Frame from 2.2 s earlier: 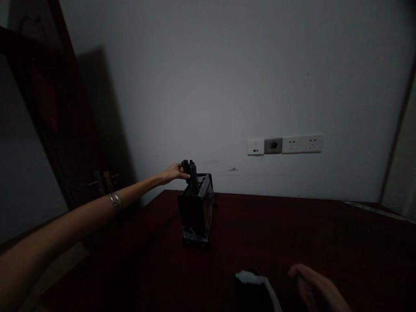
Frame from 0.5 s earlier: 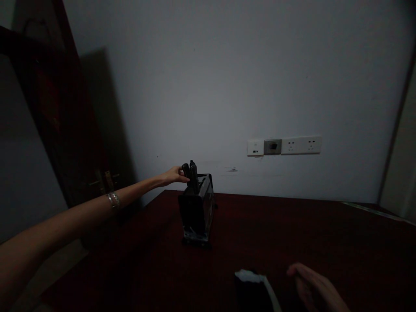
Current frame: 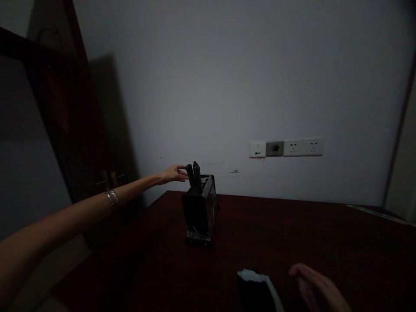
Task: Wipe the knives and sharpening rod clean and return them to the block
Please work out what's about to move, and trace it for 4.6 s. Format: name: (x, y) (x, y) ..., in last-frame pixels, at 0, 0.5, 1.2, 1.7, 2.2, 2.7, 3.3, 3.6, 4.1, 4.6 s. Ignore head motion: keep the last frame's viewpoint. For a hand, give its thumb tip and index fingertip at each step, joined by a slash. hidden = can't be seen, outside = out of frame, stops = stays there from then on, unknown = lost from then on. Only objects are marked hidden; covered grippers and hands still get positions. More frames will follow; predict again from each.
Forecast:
steel cleaver with black handle: (198, 180) (198, 180) (198, 180) (198, 178) (198, 178) (198, 181) (197, 166) (197, 159) (197, 146) (211, 145)
left hand: (189, 179)/(193, 171) (176, 156)/(176, 152) (200, 180)/(199, 172) (205, 182)/(204, 181) (203, 181)/(203, 179) (203, 172)/(203, 171) (198, 145)/(199, 146) (197, 133)/(198, 135) (197, 118)/(198, 120) (211, 116)/(211, 118)

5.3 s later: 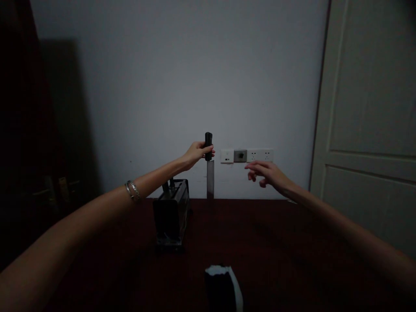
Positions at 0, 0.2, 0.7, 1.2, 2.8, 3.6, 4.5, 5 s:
steel cleaver with black handle: (210, 170) (218, 181) (223, 192) (227, 195) (227, 187) (227, 191) (223, 206) (223, 205)
black and white cloth: (223, 289) (223, 289) (223, 289) (223, 289) (223, 289) (223, 289) (236, 267) (244, 183)
left hand: (213, 147)/(214, 148) (221, 158)/(222, 158) (227, 171)/(228, 170) (230, 175)/(230, 167) unknown
right hand: (249, 166)/(245, 170) (237, 149)/(236, 151) (217, 161)/(224, 164) (222, 162)/(229, 166) (247, 196)/(250, 200) (231, 266)/(231, 257) (238, 274)/(229, 264) (244, 181)/(243, 180)

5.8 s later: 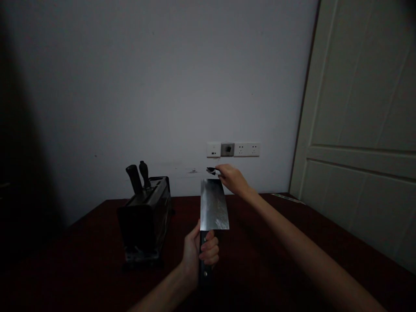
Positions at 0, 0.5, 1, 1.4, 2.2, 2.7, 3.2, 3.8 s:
steel cleaver with black handle: (213, 212) (213, 215) (209, 214) (214, 217) (214, 210) (210, 200) (211, 201) (213, 232)
black and white cloth: (214, 172) (212, 187) (207, 224) (210, 187) (213, 202) (210, 215) (208, 225) (205, 213)
left hand: (205, 220)/(206, 240) (204, 220)/(205, 241) (204, 225)/(200, 243) (205, 220)/(207, 244) (206, 221)/(209, 246) (201, 220)/(204, 246) (201, 223)/(202, 251) (198, 246)/(204, 285)
right hand: (221, 176)/(214, 171) (214, 195)/(204, 186) (215, 237)/(199, 225) (212, 192)/(203, 187) (218, 214)/(205, 201) (218, 228)/(202, 215) (216, 236)/(199, 225) (214, 222)/(203, 208)

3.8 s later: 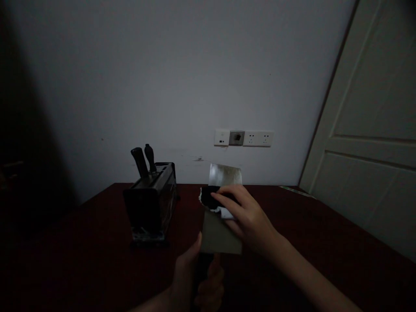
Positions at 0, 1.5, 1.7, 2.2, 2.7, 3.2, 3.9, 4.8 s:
steel cleaver with black handle: (222, 220) (220, 221) (225, 227) (218, 220) (216, 219) (223, 229) stops
black and white cloth: (216, 200) (216, 211) (219, 177) (210, 213) (211, 223) (225, 176) (227, 177) (222, 183)
left hand: (205, 232)/(212, 272) (205, 236)/(210, 272) (207, 237)/(212, 278) (206, 234)/(209, 272) (204, 235)/(205, 269) (207, 237)/(209, 280) (207, 235)/(207, 275) (207, 234)/(208, 274)
right hand: (224, 210)/(213, 194) (223, 221)/(210, 213) (222, 183)/(214, 180) (217, 223)/(204, 214) (215, 228)/(207, 222) (227, 181)/(222, 180) (227, 183)/(224, 184) (223, 192)/(217, 191)

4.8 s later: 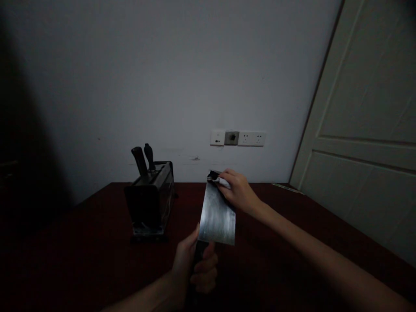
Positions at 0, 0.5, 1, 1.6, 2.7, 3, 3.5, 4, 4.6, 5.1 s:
steel cleaver with black handle: (217, 217) (218, 213) (218, 219) (216, 203) (221, 205) (218, 202) (208, 198) (211, 201) (211, 202) (214, 206)
black and white cloth: (218, 179) (210, 237) (212, 193) (216, 219) (256, 179) (257, 178) (253, 180) (240, 187) (236, 190) (239, 191)
left hand: (204, 224)/(205, 256) (204, 226)/(206, 255) (205, 222)/(205, 253) (202, 219)/(203, 247) (211, 223)/(213, 240) (217, 228)/(212, 240) (210, 222)/(204, 233) (209, 222)/(202, 233) (211, 226)/(206, 231) (217, 228)/(217, 239)
right hand: (218, 187)/(213, 186) (222, 246)/(206, 239) (216, 201)/(206, 196) (215, 223)/(210, 225) (251, 171)/(253, 178) (253, 169)/(256, 178) (249, 171)/(252, 180) (241, 175)/(239, 177) (234, 182)/(234, 178) (236, 182)/(236, 179)

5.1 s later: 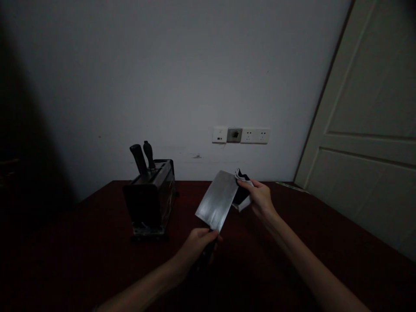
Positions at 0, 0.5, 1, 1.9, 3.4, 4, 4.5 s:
steel cleaver with black handle: (216, 206) (214, 211) (212, 213) (208, 208) (217, 207) (227, 202) (228, 206)
black and white cloth: (242, 191) (238, 193) (237, 191) (235, 204) (212, 238) (212, 238) (223, 242)
left hand: (219, 229)/(219, 241) (224, 236)/(219, 250) (221, 237)/(218, 251) (221, 231)/(215, 245) (233, 235)/(231, 237) (220, 242)/(229, 241) (230, 269)/(242, 262)
right hand: (239, 182)/(239, 178) (234, 183)/(234, 180) (234, 181)/(234, 177) (233, 191)/(234, 190) (227, 223)/(212, 234) (237, 218)/(234, 243) (240, 222)/(240, 246)

